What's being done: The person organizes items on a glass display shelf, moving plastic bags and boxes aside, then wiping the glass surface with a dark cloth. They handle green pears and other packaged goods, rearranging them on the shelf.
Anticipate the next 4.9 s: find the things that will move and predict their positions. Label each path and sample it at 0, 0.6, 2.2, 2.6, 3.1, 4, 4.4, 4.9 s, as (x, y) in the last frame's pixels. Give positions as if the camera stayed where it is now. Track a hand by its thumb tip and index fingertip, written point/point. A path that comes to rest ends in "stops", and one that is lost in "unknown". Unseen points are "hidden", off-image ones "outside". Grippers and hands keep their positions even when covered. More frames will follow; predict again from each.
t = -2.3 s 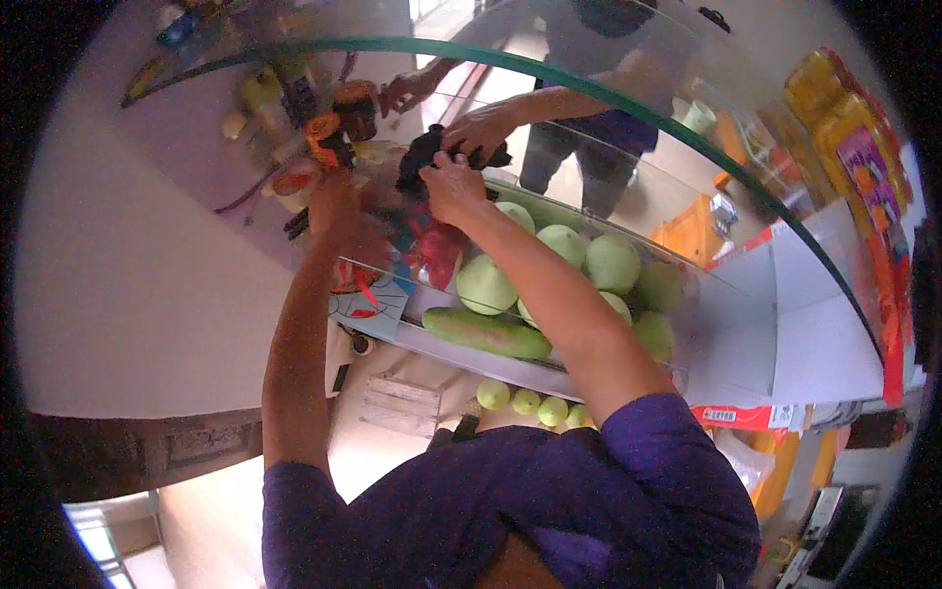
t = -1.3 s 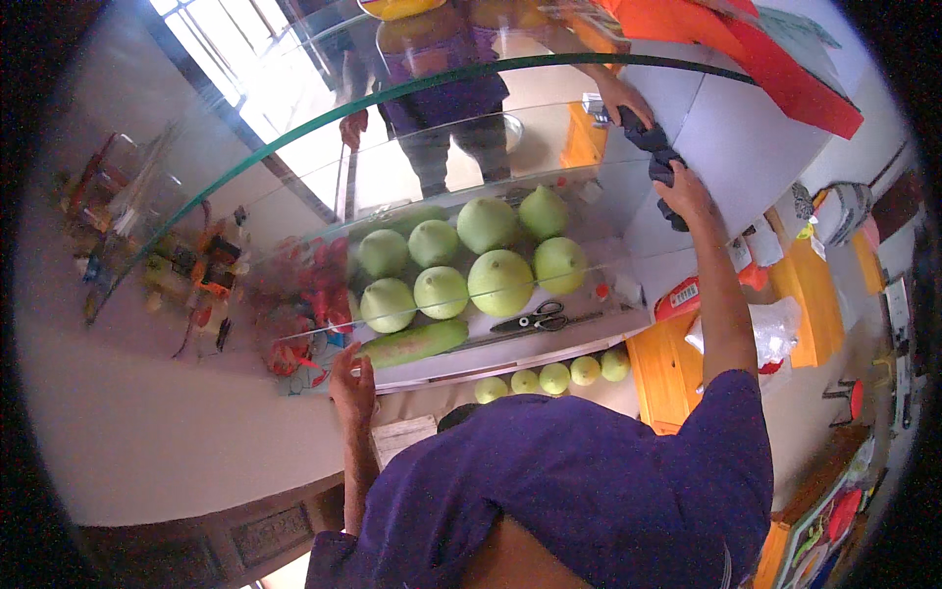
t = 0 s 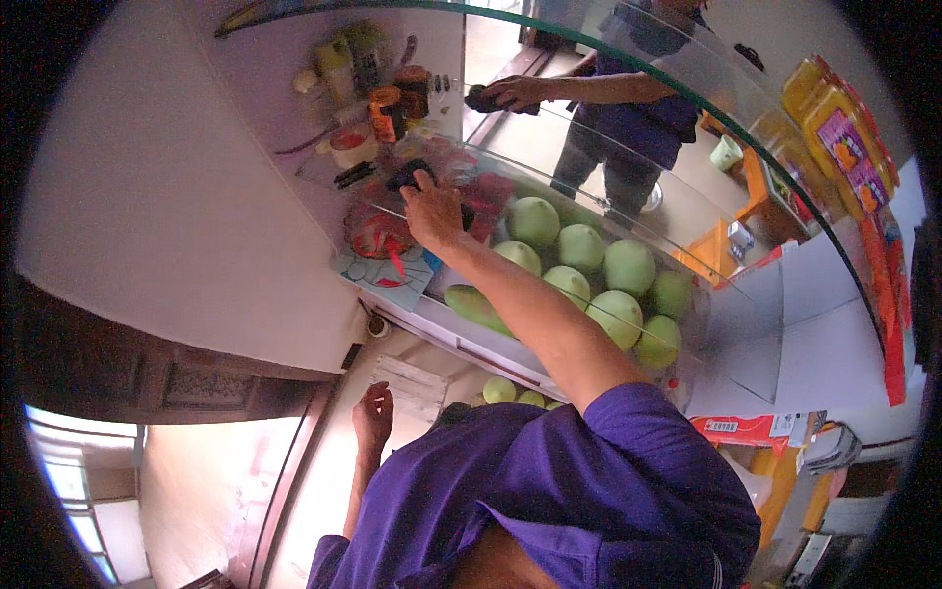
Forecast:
dark cloth: (417, 183) (625, 279) (524, 272) (484, 153) (438, 200) (719, 288) (761, 263) (622, 289)
small wooden stool: (412, 387) (412, 387) (412, 387) (412, 387) (412, 387) (412, 387) (407, 396) (409, 416)
left hand: (387, 393)/(385, 386) (472, 367)/(470, 357) (416, 397)/(414, 387) (389, 403)/(387, 395) (395, 408)/(393, 401) (409, 415)/(412, 423) (403, 426)/(409, 432) (425, 467)/(420, 469)
right hand: (412, 208)/(408, 190) (624, 306)/(622, 290) (532, 234)/(516, 213) (481, 171)/(482, 145) (416, 221)/(404, 200) (719, 284)/(730, 253) (765, 269)/(777, 241) (637, 309)/(629, 285)

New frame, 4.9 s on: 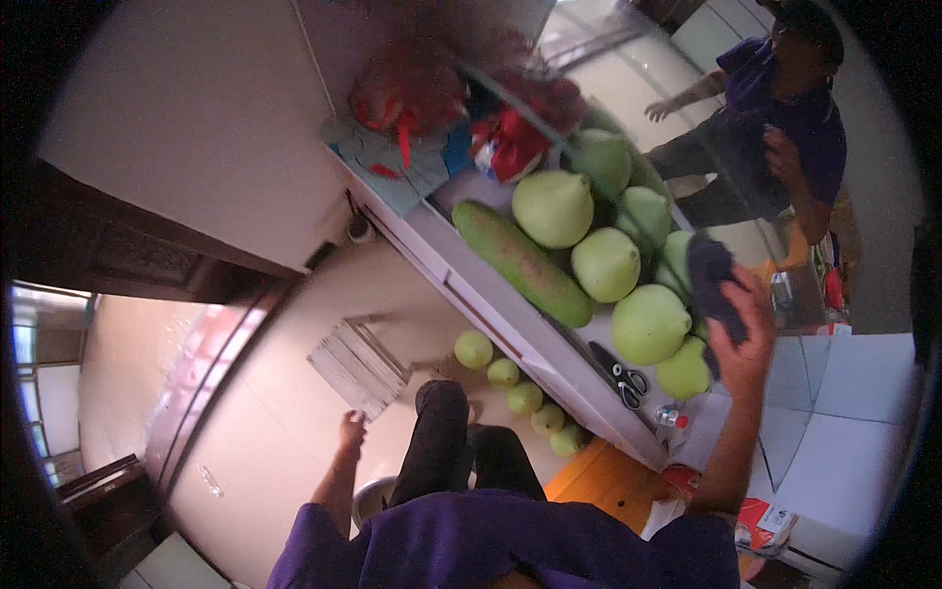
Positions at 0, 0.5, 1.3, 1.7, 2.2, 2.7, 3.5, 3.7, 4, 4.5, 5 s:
dark cloth: (714, 290) (704, 278) (413, 50) (404, 182) (537, 301) (442, 302) (432, 294) (398, 274) (338, 215) (264, 57) (258, 66)
left hand: (363, 411)/(357, 411) (416, 361)/(407, 341) (335, 120)/(362, 135) (366, 141)/(430, 187) (523, 269)/(548, 311) (446, 305)/(460, 293) (429, 301)/(461, 292) (398, 282)/(428, 263) (336, 218)/(367, 190) (242, 51)/(264, 30) (239, 55)/(258, 38)
right hand: (720, 325)/(728, 289) (704, 315)/(714, 276) (401, 94)/(399, 55) (406, 189)/(419, 157) (514, 347)/(556, 324) (660, 347)/(706, 310) (721, 308)/(735, 283) (721, 304)/(741, 283) (690, 281)/(730, 264) (657, 264)/(710, 257) (440, 30)/outside

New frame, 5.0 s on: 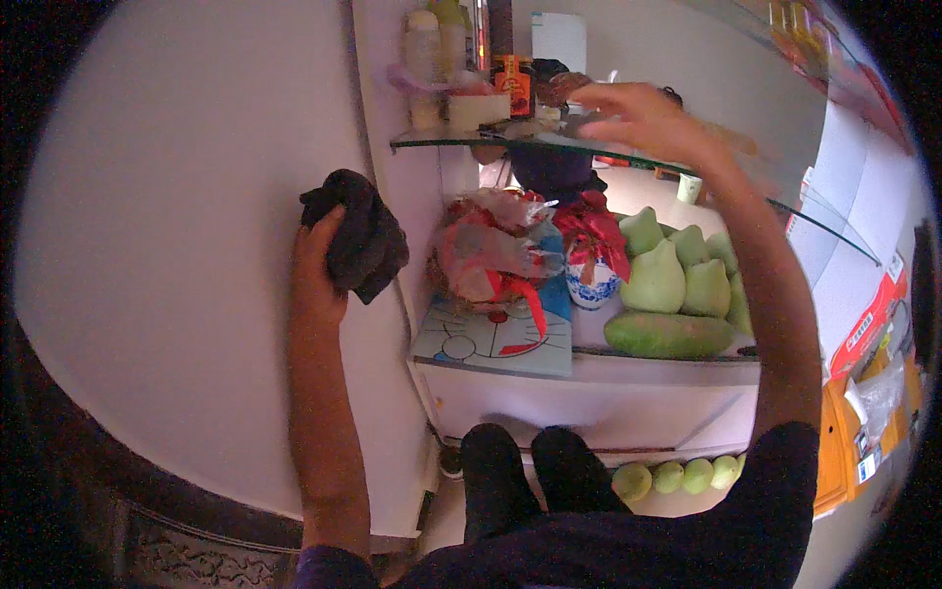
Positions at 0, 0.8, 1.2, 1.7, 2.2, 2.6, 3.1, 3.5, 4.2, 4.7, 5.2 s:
dark cloth: (358, 233) (472, 416) (575, 390) (626, 448) (628, 458) (568, 403) (513, 452) (503, 465) stops
clear pack of dark vials: (515, 130) (552, 126) (643, 263) (650, 391) (633, 400) (567, 351) (549, 330) (545, 330) (545, 330) (545, 330) hidden
jar with orange lid and label: (512, 85) (512, 85) (512, 85) (512, 85) (512, 85) (512, 85) (512, 85) (512, 85) (511, 86) (545, 175) (583, 313)
left hand: (331, 212)/(343, 196) (460, 402)/(457, 381) (571, 377)/(567, 337) (630, 449)/(629, 395) (627, 463)/(635, 407) (569, 394)/(561, 369) (509, 436)/(511, 424) (497, 456)/(508, 446) stops
right hand: (590, 132)/(580, 102) (569, 140)/(554, 117) (670, 280)/(661, 255) (666, 401)/(665, 380) (655, 441)/(653, 408) (587, 378)/(584, 355) (573, 340)/(560, 314) (533, 42)/(540, 20) (489, 66)/(522, 59) (610, 20)/(607, 21) (583, 312)/(573, 276)

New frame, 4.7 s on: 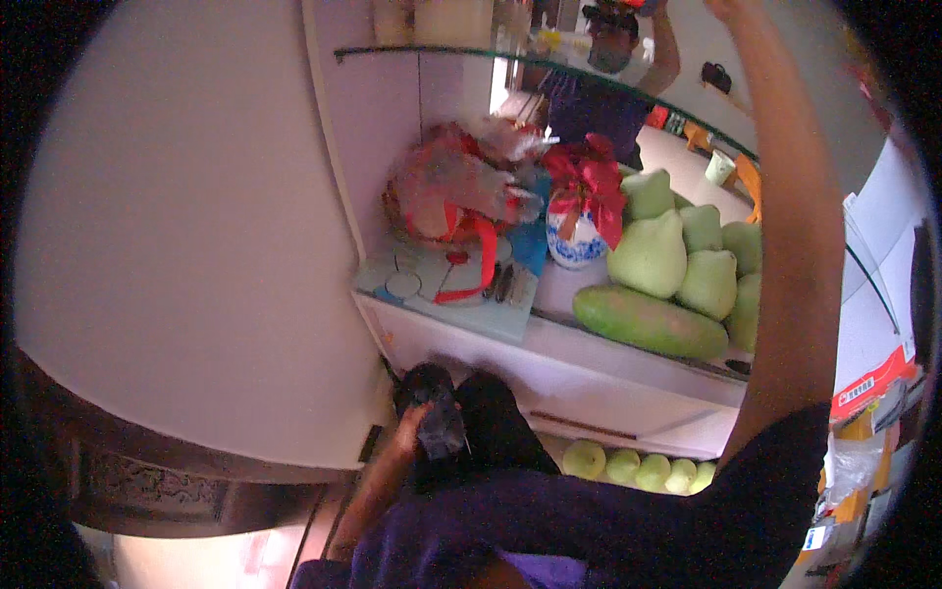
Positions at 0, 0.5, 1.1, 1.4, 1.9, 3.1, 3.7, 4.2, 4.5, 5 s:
dark cloth: (439, 423) (443, 423) (442, 425) (443, 422) (443, 422) (444, 422) (442, 426) (526, 431) (567, 428) (549, 437)
jar with orange lid and label: (535, 100) (543, 278) (520, 264) stops
small glue bottle with yellow cap: hidden hidden hidden hidden (575, 25) hidden (686, 79) (671, 329) (657, 369) (676, 364)
small clear bag with yellow contents: hidden hidden hidden hidden hidden hidden (635, 60) (631, 318) (616, 372) (596, 381)
left hand: (430, 404)/(447, 403) (434, 402)/(451, 400) (432, 406)/(449, 401) (433, 404)/(447, 401) (432, 406)/(446, 404) (434, 406)/(448, 401) (438, 409)/(450, 402) (524, 430)/(554, 370) (570, 422)/(591, 368) (553, 428)/(573, 381)
right hand: outside (536, 278)/(540, 230) (511, 271)/(522, 231) (522, 267)/(535, 220) (624, 37)/(616, 12) (538, 41)/(559, 38) (658, 49)/(641, 48) (654, 314)/(649, 312) (648, 358)/(632, 363) (691, 337)/(671, 342)

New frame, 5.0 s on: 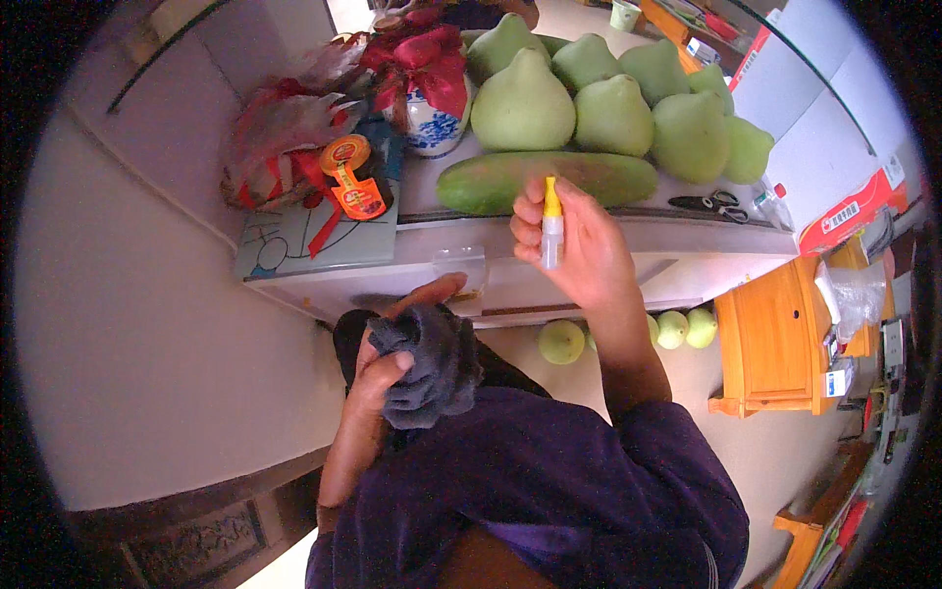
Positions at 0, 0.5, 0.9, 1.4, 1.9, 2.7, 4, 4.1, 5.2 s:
dark cloth: (427, 365) (411, 345) (357, 305) (379, 293) (364, 287) (362, 355) (393, 362) stops
small glue bottle with yellow cap: (552, 224) (497, 205) (386, 199) (367, 224) (370, 229) stops
small clear bag with yellow contents: (459, 280) (424, 281) (388, 269) (351, 256) (321, 246) hidden hidden hidden hidden
left hand: (409, 360)/(446, 286) (404, 336)/(413, 275) (344, 294)/(335, 253) (373, 285)/(331, 238) (363, 283)/(314, 235) (357, 346)/(344, 313) (385, 357)/(382, 339) stops
right hand: (567, 181)/(540, 198) (487, 190)/(472, 186) (382, 192)/(380, 183) (377, 225)/(387, 216) (384, 236)/(395, 219) unknown

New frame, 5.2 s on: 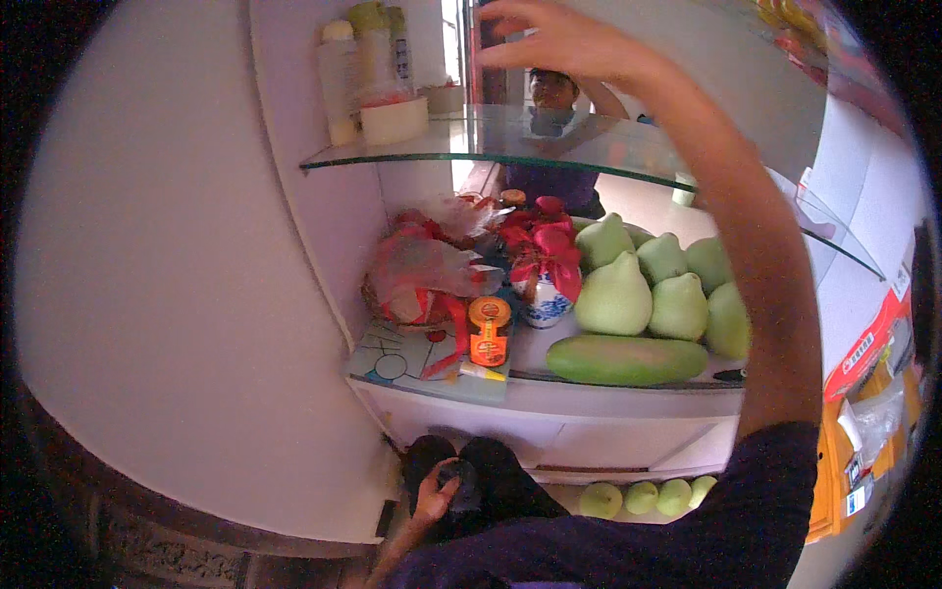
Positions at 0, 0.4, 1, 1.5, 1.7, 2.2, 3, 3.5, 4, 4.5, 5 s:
dark cloth: (459, 486) (459, 489) (463, 487) (458, 487) (457, 486) (453, 488) (452, 486) (445, 483) (439, 486) (443, 483) (434, 492)
round white container with red contents: (395, 119) (384, 125) (434, 98) (613, 111) (708, 131) (737, 162) (759, 169) (751, 169) (751, 169) (751, 169) hidden
white bottle with cream cap: (341, 84) (341, 84) (341, 84) (341, 84) (341, 84) (341, 84) (341, 84) (341, 84) (338, 86) (406, 50) (789, 350)
left hand: (455, 481)/(454, 463) (455, 483)/(455, 464) (460, 481)/(458, 463) (455, 482)/(454, 466) (457, 480)/(457, 464) (454, 481)/(453, 464) (447, 476)/(447, 464) (440, 476)/(438, 459) (432, 475)/(432, 460) (432, 473)/(432, 460) (423, 471)/(424, 462)
right hand: (479, 62)/(486, 18) (384, 148)/(384, 107) (443, 111)/(441, 89) (635, 128)/(629, 107) (717, 146)/(715, 125) (746, 175)/(749, 154) (752, 160)/(762, 128) (379, 78)/(402, 27) (311, 106)/(356, 83) (364, 46)/(381, 36) (771, 362)/(783, 341)

